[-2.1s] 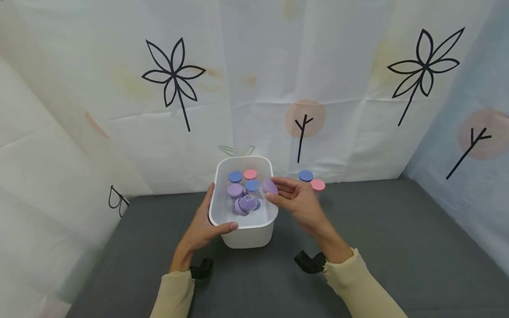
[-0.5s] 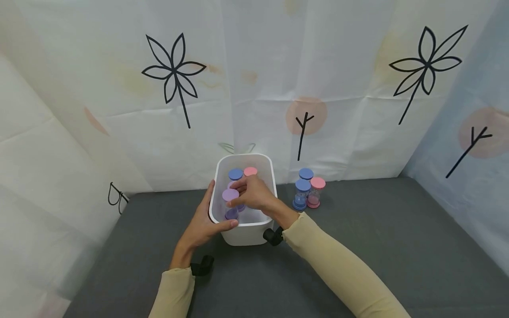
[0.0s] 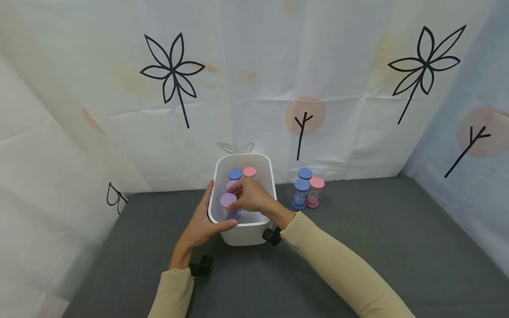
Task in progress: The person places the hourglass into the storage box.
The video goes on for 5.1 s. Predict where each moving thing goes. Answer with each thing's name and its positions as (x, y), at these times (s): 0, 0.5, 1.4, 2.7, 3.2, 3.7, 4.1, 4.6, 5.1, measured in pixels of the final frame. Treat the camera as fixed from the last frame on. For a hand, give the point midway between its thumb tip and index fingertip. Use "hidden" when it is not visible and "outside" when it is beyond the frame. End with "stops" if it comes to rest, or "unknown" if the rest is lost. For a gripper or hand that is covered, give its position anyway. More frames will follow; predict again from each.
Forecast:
pink hourglass: (314, 193) (314, 193) (314, 193) (315, 192) (319, 193) (327, 178) (309, 174) (274, 185) (252, 194)
right hand: (225, 202) (226, 193) (314, 174) (317, 183) (323, 183) (336, 172) (322, 168) (284, 177) (249, 185)

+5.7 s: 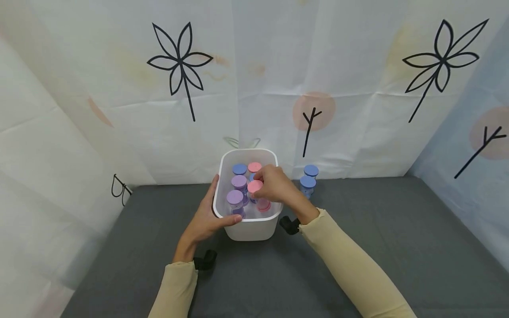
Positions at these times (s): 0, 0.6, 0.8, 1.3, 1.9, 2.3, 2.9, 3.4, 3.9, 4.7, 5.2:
blue hourglass: (307, 188) (307, 188) (307, 188) (307, 188) (307, 188) (307, 192) (313, 195) (315, 181) (299, 178) (242, 204) (241, 205)
right hand: (251, 189) (252, 196) (254, 184) (307, 172) (313, 180) (305, 183) (314, 181) (322, 171) (308, 170) (238, 197) (235, 202)

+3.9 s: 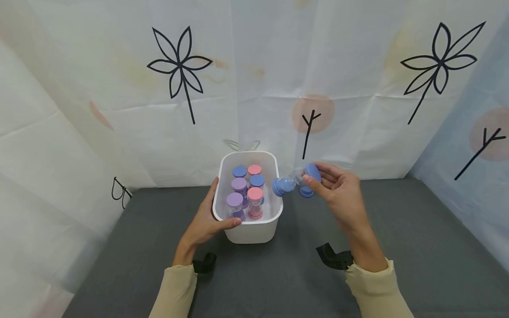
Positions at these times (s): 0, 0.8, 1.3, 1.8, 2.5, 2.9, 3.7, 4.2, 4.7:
blue hourglass: (297, 180) (241, 206) (241, 207) (236, 209) (232, 211) (231, 211) (234, 214) stops
right hand: (307, 172) (238, 199) (234, 204) (230, 210) (228, 213) (227, 212) (238, 193) (301, 167) (316, 167)

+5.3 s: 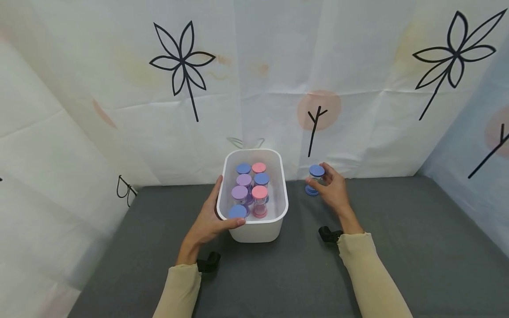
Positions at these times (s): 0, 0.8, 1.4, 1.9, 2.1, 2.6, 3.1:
blue hourglass: (314, 180) (317, 185) (313, 172) (273, 188) (262, 198) (260, 204) (258, 208)
right hand: (316, 171) (319, 173) (326, 160) (284, 175) (266, 185) (255, 199) (256, 215)

